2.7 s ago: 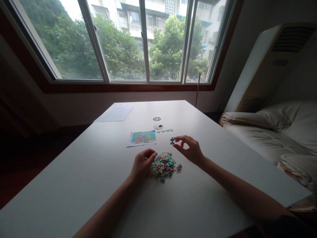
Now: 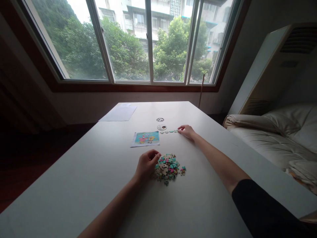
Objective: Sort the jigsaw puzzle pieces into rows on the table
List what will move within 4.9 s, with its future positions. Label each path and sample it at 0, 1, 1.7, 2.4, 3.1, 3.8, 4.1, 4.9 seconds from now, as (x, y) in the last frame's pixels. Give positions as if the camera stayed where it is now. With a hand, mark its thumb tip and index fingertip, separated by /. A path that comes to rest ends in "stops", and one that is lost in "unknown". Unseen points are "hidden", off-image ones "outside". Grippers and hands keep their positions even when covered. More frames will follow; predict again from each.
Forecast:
green jigsaw piece: hidden (178, 161) (177, 155) (170, 159) (169, 159) (183, 137) (181, 140) (181, 141)
left hand: (160, 155)/(160, 158) (161, 155)/(160, 159) (162, 155)/(161, 159) (170, 160)/(169, 164) (168, 158)/(167, 162) (162, 155)/(161, 159) stops
right hand: (179, 131)/(178, 130) (182, 165)/(181, 162) (179, 157)/(177, 155) (172, 162)/(171, 158) (173, 164)/(171, 158) (187, 142)/(186, 137) (185, 144)/(184, 140) (184, 145)/(183, 141)

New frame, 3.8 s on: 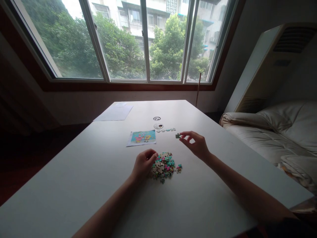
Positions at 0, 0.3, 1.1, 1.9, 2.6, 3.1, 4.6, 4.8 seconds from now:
green jigsaw piece: (178, 136) (176, 138) (176, 139) (176, 132) (178, 129) stops
left hand: (158, 154)/(157, 158) (158, 154)/(158, 158) (158, 154)/(157, 158) (156, 155)/(156, 159) (157, 154)/(157, 159) (157, 154)/(157, 159) (158, 158)/(164, 156) (158, 158)/(162, 154)
right hand: (182, 140)/(181, 135) (180, 142)/(180, 138) (179, 143)/(178, 139) (179, 134)/(178, 132) (179, 130)/(178, 129) (179, 129)/(178, 128) (166, 162)/(166, 160) (167, 154)/(167, 152)

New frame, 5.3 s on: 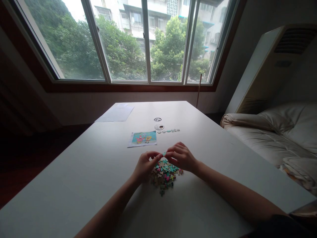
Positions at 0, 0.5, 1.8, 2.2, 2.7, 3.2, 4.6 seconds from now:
teal green jigsaw edge piece: (164, 154) (162, 155) (172, 141) (172, 141) (172, 141) (179, 132) (181, 129)
left hand: (162, 155)/(163, 157) (160, 154)/(160, 157) (153, 152)/(154, 155) stops
right hand: (168, 158)/(166, 158) (168, 156)/(166, 152) (176, 142)/(176, 142) (176, 143)/(175, 143) (176, 143)/(176, 143) (182, 132)/(181, 132) (182, 129)/(182, 129)

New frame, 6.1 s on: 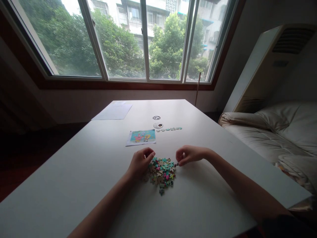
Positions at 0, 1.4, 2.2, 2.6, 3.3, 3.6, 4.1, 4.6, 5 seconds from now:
red and teal jigsaw piece: (177, 165) (163, 154) (163, 153) (172, 140) (176, 134) (171, 136) (162, 142) stops
right hand: (180, 167)/(180, 164) (168, 153)/(169, 152) (168, 154)/(167, 154) (178, 141)/(177, 142) (183, 136)/(181, 136) (176, 137)/(175, 137) (166, 141)/(165, 141) (163, 142)/(161, 141) (166, 144)/(164, 144)

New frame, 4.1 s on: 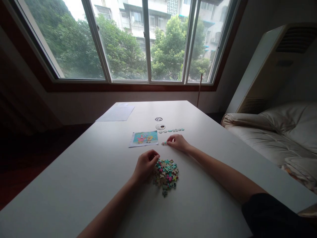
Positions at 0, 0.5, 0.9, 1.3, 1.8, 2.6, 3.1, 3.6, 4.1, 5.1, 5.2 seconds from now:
olive multicolored jigsaw piece: hidden hidden hidden hidden hidden hidden (174, 162) (173, 159) (173, 161) (166, 155) (167, 155)
left hand: (159, 156)/(159, 159) (159, 156)/(159, 159) (159, 156)/(159, 159) (160, 158)/(162, 159) (163, 163)/(167, 162) (164, 165)/(167, 164) (166, 169)/(170, 169) (166, 167)/(169, 167) (165, 163)/(167, 165) (165, 157)/(163, 160) (165, 157)/(164, 161)
right hand: (168, 142)/(168, 143) (165, 143)/(164, 142) (169, 145)/(166, 145) (174, 163)/(171, 162) (176, 161)/(175, 162) (179, 159)/(178, 161) (177, 160)/(176, 162) (177, 158)/(174, 157) (176, 162)/(175, 161) (172, 156)/(171, 155) (172, 157)/(170, 155)

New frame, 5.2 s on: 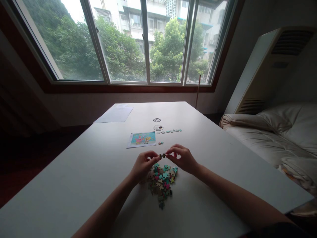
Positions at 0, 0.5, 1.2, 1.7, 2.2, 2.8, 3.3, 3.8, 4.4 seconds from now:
olive multicolored jigsaw piece: (163, 155) (168, 147) (172, 141) (173, 140) (167, 142) stops
left hand: (161, 158)/(160, 161) (156, 155)/(156, 157) stops
right hand: (168, 157)/(167, 155) (174, 148)/(172, 148) (178, 143)/(177, 143) (178, 141)/(177, 141) (170, 142)/(170, 142) (170, 142)/(169, 141) (170, 142)/(169, 141) (174, 152)/(173, 152) (178, 174)/(172, 167)

